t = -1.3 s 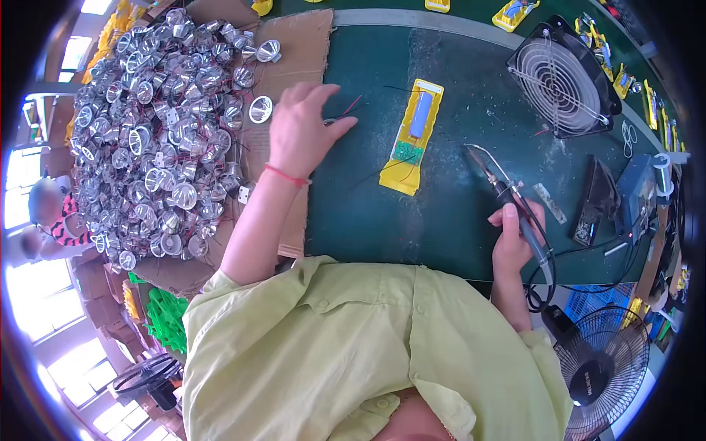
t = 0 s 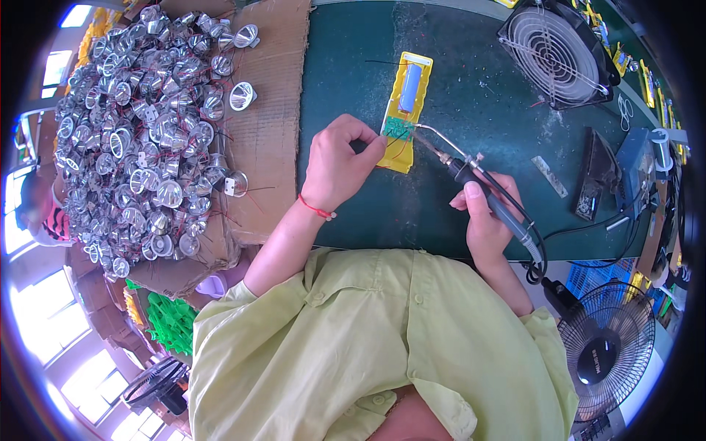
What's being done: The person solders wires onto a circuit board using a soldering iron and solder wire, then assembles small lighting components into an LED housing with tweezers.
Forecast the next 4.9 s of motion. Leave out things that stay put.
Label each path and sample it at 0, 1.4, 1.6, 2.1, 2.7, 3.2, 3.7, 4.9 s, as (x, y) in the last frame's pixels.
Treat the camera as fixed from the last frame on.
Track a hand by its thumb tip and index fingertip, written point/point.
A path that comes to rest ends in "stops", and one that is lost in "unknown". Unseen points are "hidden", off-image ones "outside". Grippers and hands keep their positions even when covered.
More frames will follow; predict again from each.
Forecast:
soldering iron with solder feeder: (477, 185) (468, 190) (475, 190) (506, 197) (532, 198) (479, 200) (473, 200) (524, 177)
yellow housing with battery and board: (405, 111) (405, 111) (405, 111) (405, 111) (399, 135) (397, 136) (397, 136) outside
silver LED reflector with wires: hidden hidden hidden (354, 165) (477, 138) (475, 139) (475, 139) hidden
left hand: (378, 142)/(371, 145) (390, 144)/(382, 140) (389, 144)/(381, 142) (364, 113)/(364, 100) (384, 142)/(396, 130) (395, 145)/(393, 141) (395, 146)/(391, 141) outside
right hand: (468, 186)/(477, 176) (456, 191)/(467, 182) (463, 193)/(473, 183) (501, 198)/(509, 189) (529, 203)/(535, 193) (470, 202)/(480, 192) (466, 203)/(476, 195) (515, 183)/(523, 177)

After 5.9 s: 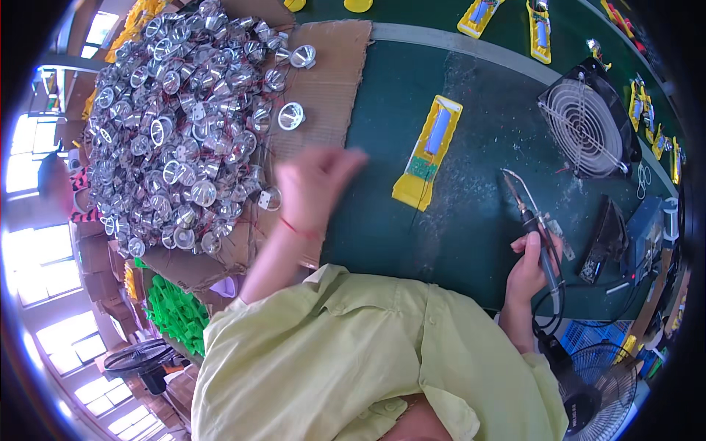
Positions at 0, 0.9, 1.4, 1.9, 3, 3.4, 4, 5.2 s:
soldering iron with solder feeder: (535, 229) (477, 240) (475, 231) (484, 233) (503, 239) (528, 254) (519, 249) (525, 233)
yellow housing with battery and board: (428, 152) (428, 152) (428, 152) (428, 152) (428, 152) (432, 159) (442, 168) (442, 168)
silver LED reflector with wires: (290, 116) (379, 214) (384, 217) (384, 218) (383, 215) (463, 224) stops
left hand: (355, 157)/(342, 155) (396, 181)/(391, 179) (405, 185)/(398, 181) (405, 185)/(398, 181) (404, 171)/(394, 174) (415, 147)/(444, 136) (440, 174)/(441, 165) (435, 175)/(435, 171)
right hand: (534, 233)/(539, 227) (468, 241)/(478, 232) (468, 230)/(478, 224) (477, 236)/(488, 226) (502, 238)/(508, 230) (526, 256)/(531, 248) (515, 254)/(525, 244) (519, 233)/(524, 226)

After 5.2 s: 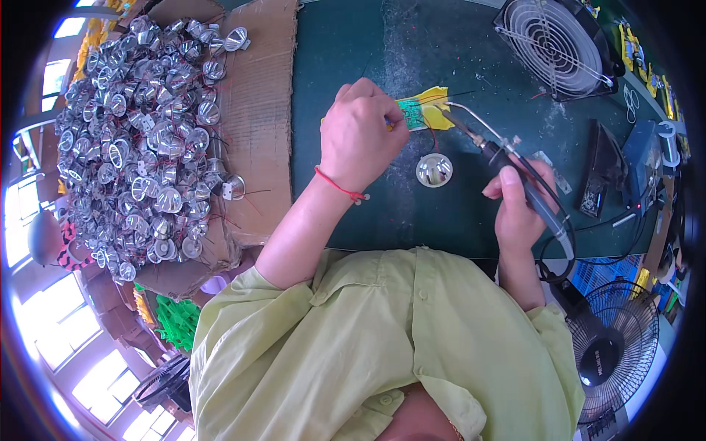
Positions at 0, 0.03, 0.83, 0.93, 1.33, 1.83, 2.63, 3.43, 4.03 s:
soldering iron with solder feeder: (509, 169) (509, 171) (529, 172) (520, 169) (511, 172) (516, 161) (490, 190) (453, 188) (471, 187)
yellow housing with battery and board: (399, 114) (399, 114) (389, 63) (389, 3) outside outside outside hidden hidden
yellow housing with battery and board: hidden hidden outside outside outside (374, 86) (383, 112) stops
silver LED reflector with wires: (434, 170) (434, 170) (436, 97) (441, 15) outside outside outside hidden hidden
silver LED reflector with wires: hidden hidden hidden hidden hidden (208, 68) (226, 99) hidden hidden
left hand: (394, 123)/(393, 119) (393, 124)/(392, 120) (365, 100)/(360, 70) (389, 37)/(365, 22) outside (384, 140)/(353, 113) (231, 90)/(228, 87) (368, 147)/(362, 149) (362, 150)/(360, 146)
right hand: (501, 170)/(506, 162) (504, 172)/(509, 163) (523, 171)/(528, 165) (517, 171)/(522, 166) (502, 170)/(510, 164) (513, 168)/(518, 160) (480, 193)/(489, 180) (444, 189)/(456, 179) (464, 192)/(475, 180)

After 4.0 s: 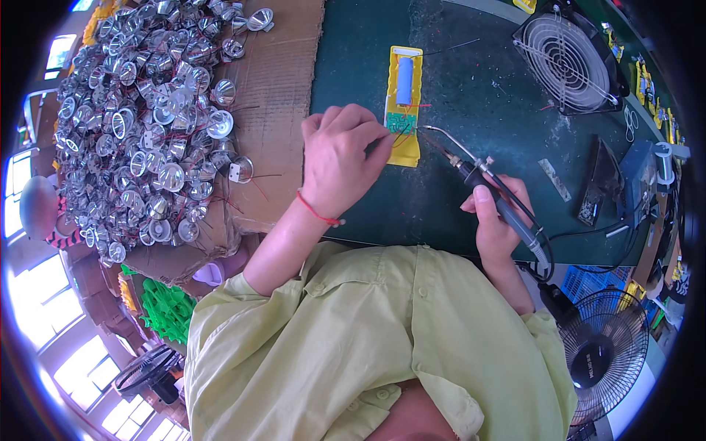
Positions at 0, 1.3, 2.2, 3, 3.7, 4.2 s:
soldering iron with solder feeder: (483, 185) (465, 177) (526, 191) (494, 193) (494, 189) (520, 186)
yellow housing with battery and board: (404, 106) (404, 106) (403, 109) (416, 126) stops
left hand: (380, 141)/(379, 137) (385, 136)/(375, 136) (386, 108)/(416, 88) (413, 132)/(415, 126) stops
right hand: (476, 190)/(487, 179) (456, 177)/(466, 171) (524, 190)/(527, 182) (489, 196)/(499, 187) (488, 189)/(495, 183) (518, 186)/(523, 178)

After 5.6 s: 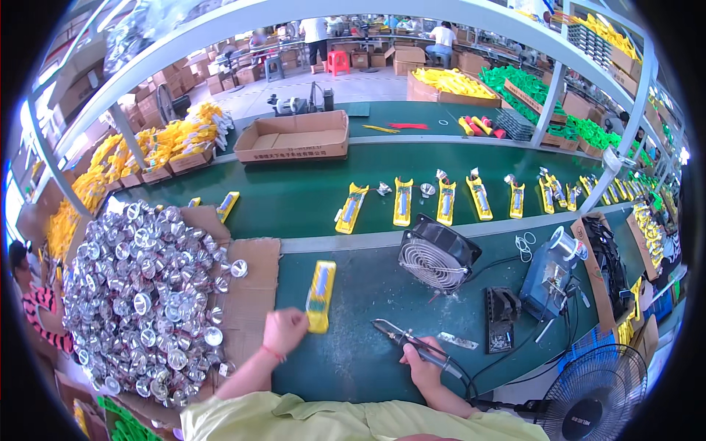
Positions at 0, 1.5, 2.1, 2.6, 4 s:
soldering iron with solder feeder: (421, 348) (422, 358) (419, 362) (424, 367) (378, 367)
yellow housing with battery and board: (320, 295) (323, 330) stops
silver LED reflector with wires: hidden (264, 306) (264, 306) hidden (308, 373)
left hand: (305, 316)/(303, 321) (249, 321)/(241, 311) (256, 303)/(249, 289) (305, 285)/(303, 281) (317, 348)/(311, 351)
right hand: (407, 347)/(411, 344) (410, 359)/(415, 354) (412, 362)/(417, 356) (414, 367)/(418, 361) (369, 370)/(376, 362)

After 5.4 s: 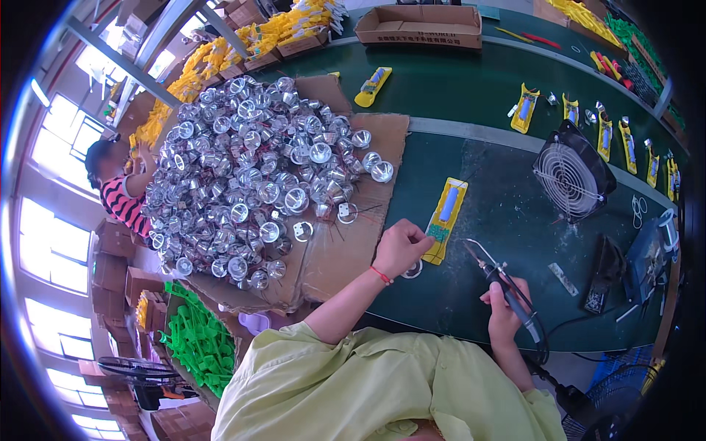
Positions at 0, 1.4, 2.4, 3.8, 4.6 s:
soldering iron with solder feeder: (505, 288) (484, 273) (497, 273) (519, 298) (505, 295)
yellow housing with battery and board: (443, 220) (443, 220) (443, 220) (457, 247) (457, 246)
silver LED reflector with wires: (411, 268) (411, 260) (410, 262) (461, 288) (461, 288)
left hand: (431, 240)/(422, 243) (426, 238)/(420, 242) (431, 235)/(420, 241) (452, 247)/(453, 241) (451, 250)/(452, 246)
right hand: (496, 284)/(502, 278) (475, 274)/(483, 268) (490, 272)/(497, 267) (510, 300)/(519, 291) (496, 294)/(504, 288)

